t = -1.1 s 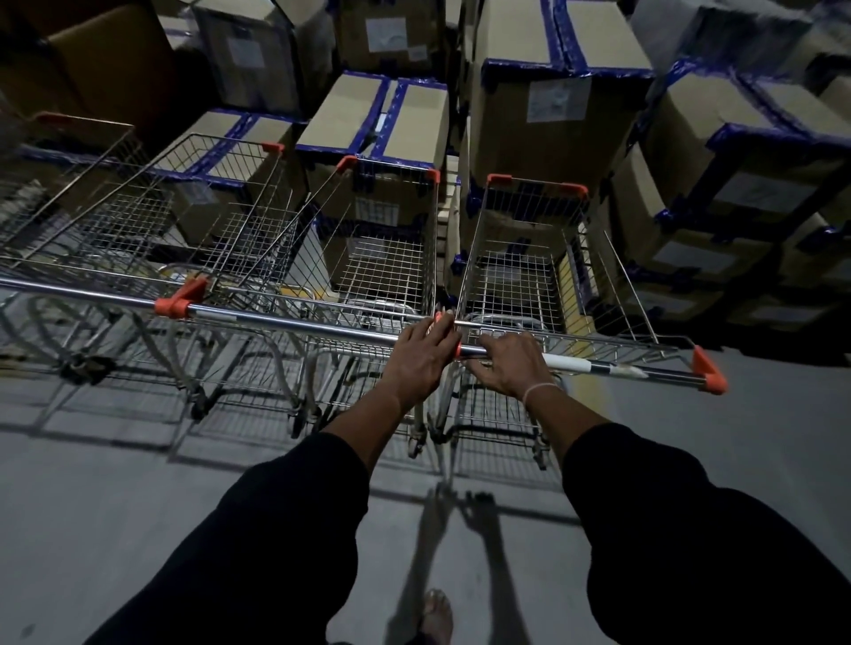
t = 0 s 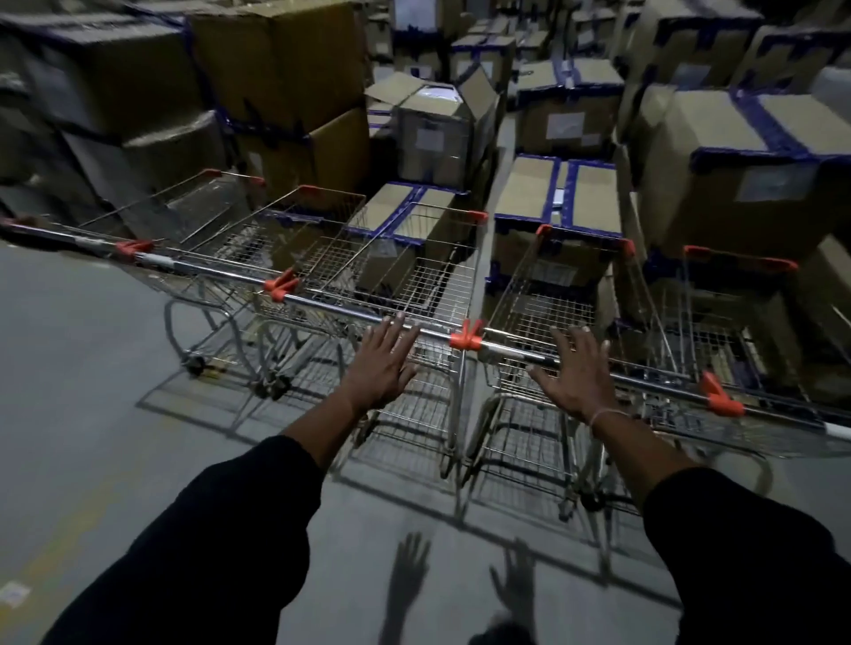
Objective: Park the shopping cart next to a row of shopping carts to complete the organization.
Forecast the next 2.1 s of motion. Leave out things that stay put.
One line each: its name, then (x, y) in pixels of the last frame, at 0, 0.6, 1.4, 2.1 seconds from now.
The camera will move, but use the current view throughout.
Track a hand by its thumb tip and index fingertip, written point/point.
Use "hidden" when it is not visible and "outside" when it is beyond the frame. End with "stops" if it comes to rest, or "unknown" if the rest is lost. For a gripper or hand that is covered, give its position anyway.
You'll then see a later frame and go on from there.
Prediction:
left hand: (418, 367)/(416, 330) (349, 325)/(348, 295) (267, 305)/(281, 282) (248, 283)/(254, 279)
right hand: (530, 365)/(555, 331) (433, 326)/(458, 301) (314, 321)/(349, 302) (272, 299)/(263, 277)

